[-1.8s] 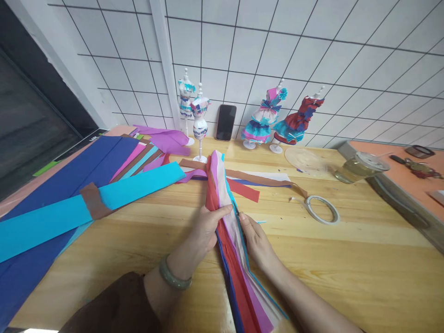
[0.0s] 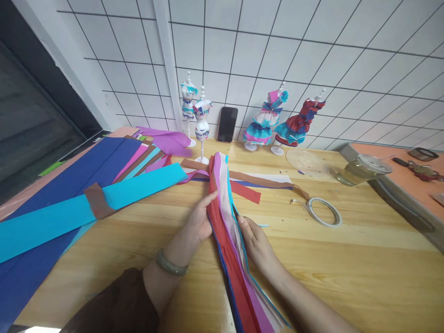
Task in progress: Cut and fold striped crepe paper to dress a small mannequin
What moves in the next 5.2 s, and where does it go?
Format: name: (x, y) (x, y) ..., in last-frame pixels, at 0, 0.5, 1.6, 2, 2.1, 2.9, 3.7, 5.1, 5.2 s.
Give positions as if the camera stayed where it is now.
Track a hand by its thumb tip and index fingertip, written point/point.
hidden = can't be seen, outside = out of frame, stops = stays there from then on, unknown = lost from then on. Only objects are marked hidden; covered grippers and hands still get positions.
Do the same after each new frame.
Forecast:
left hand: (221, 194)/(225, 195) (226, 199)/(223, 195) (228, 198)/(225, 193) (227, 199)/(222, 190) (228, 200)/(222, 189) (234, 205)/(224, 188) stops
right hand: (240, 217)/(232, 228) (238, 220)/(230, 230) (242, 217)/(229, 225) (240, 218)/(227, 225) (241, 217)/(227, 224) (244, 215)/(229, 219) (243, 214)/(229, 218) (245, 214)/(234, 224) (245, 214)/(232, 224)

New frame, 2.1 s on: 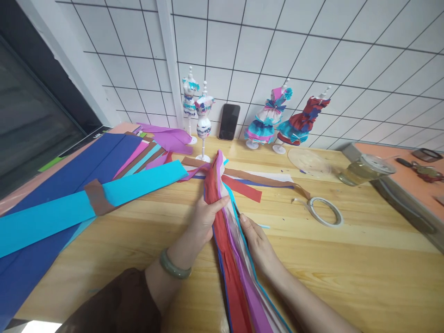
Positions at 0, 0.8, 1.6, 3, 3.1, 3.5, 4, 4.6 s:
small dark thread snips: (238, 213) (242, 213) (243, 211) (244, 212) (244, 212) (246, 208) stops
left hand: (230, 198)/(223, 187) (235, 204)/(225, 186) (234, 204)/(225, 187) (236, 204)/(230, 192) (236, 204)/(229, 192) (240, 209)/(233, 193) (242, 211)/(236, 195) (243, 211)/(236, 194)
right hand: (242, 216)/(228, 222) (245, 213)/(230, 217) (245, 213)/(230, 216) (246, 213)/(234, 223) (246, 213)/(233, 223) (249, 211)/(233, 213) stops

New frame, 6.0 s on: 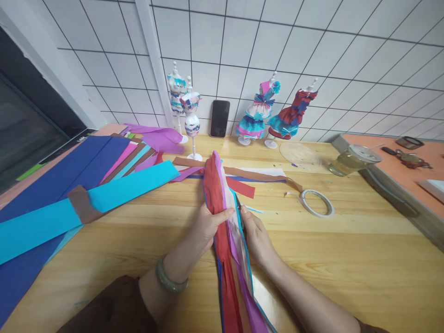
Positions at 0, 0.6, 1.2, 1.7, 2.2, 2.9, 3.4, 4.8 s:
multicolored striped crepe paper: (229, 240) (229, 240) (229, 240) (230, 240) (230, 240) (208, 237) (204, 237) (218, 234)
small dark thread snips: (239, 205) (240, 205) (240, 205) (240, 205) (241, 205) (227, 217) (226, 216) (273, 191)
thin turquoise paper trimming: hidden hidden hidden hidden hidden (243, 213) (236, 204) (238, 186)
left hand: (236, 209)/(228, 193) (236, 209)/(230, 195) (235, 208)/(229, 195) (236, 209)/(230, 195) (237, 209)/(231, 194) (205, 183)/(215, 186) (205, 192)/(206, 180) (197, 186)/(193, 174)
right hand: (242, 207)/(230, 216) (243, 207)/(232, 218) (243, 206)/(231, 217) (243, 206)/(232, 219) (244, 206)/(232, 216) (231, 217)/(228, 233) (231, 218)/(229, 234) (264, 194)/(262, 191)

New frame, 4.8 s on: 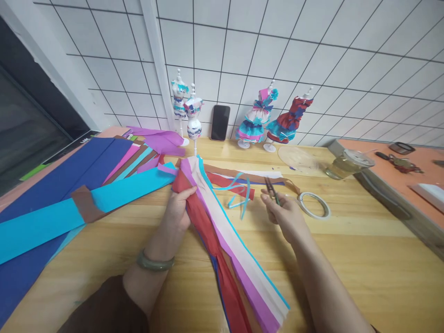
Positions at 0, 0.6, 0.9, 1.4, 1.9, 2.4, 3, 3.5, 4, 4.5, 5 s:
small dark thread snips: (272, 192) (249, 207) (245, 207) (249, 205) (246, 208) (245, 207) (246, 205) (248, 207) (232, 215) stops
left hand: (199, 187)/(194, 175) (224, 200)/(221, 189) (203, 186)/(210, 181) (207, 192)/(210, 186) (212, 194)/(222, 190) (219, 208)/(221, 197) (221, 202)/(215, 197) (220, 202)/(216, 199) (217, 197)/(214, 196) stops
right hand: (263, 195)/(261, 193) (234, 213)/(240, 211) (232, 216)/(238, 214) (236, 213)/(242, 211) (233, 216)/(240, 214) (231, 215)/(239, 212) (234, 214)/(239, 211) (236, 211)/(239, 209) (235, 216)/(233, 228) (236, 212)/(239, 227) (237, 212)/(240, 229)

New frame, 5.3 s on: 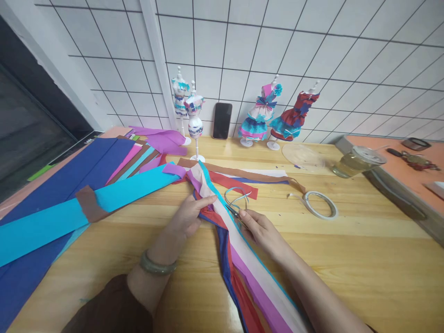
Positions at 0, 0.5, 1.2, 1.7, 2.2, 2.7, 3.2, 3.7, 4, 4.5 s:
left hand: (219, 197)/(219, 195) (222, 201)/(221, 196) (226, 202)/(225, 196) (226, 203)/(225, 197) (226, 201)/(226, 197) (225, 200)/(226, 197) (227, 201)/(225, 199) (228, 202)/(226, 200) (228, 202)/(226, 199) (224, 198)/(225, 195)

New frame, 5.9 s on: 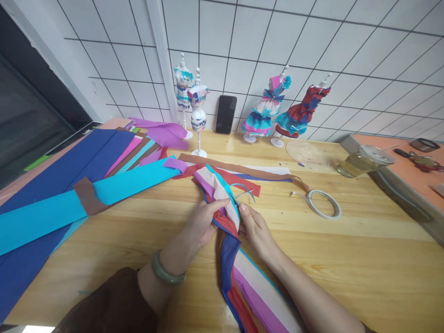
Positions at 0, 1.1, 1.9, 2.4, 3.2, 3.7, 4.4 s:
multicolored striped crepe paper: (231, 237) (233, 237) (233, 237) (221, 235) (226, 237) (228, 236) (230, 236)
left hand: (232, 200)/(233, 197) (231, 200)/(233, 197) (232, 200)/(234, 197) (222, 191)/(220, 188) (232, 201)/(227, 192) (232, 200)/(227, 191) (232, 201)/(229, 195)

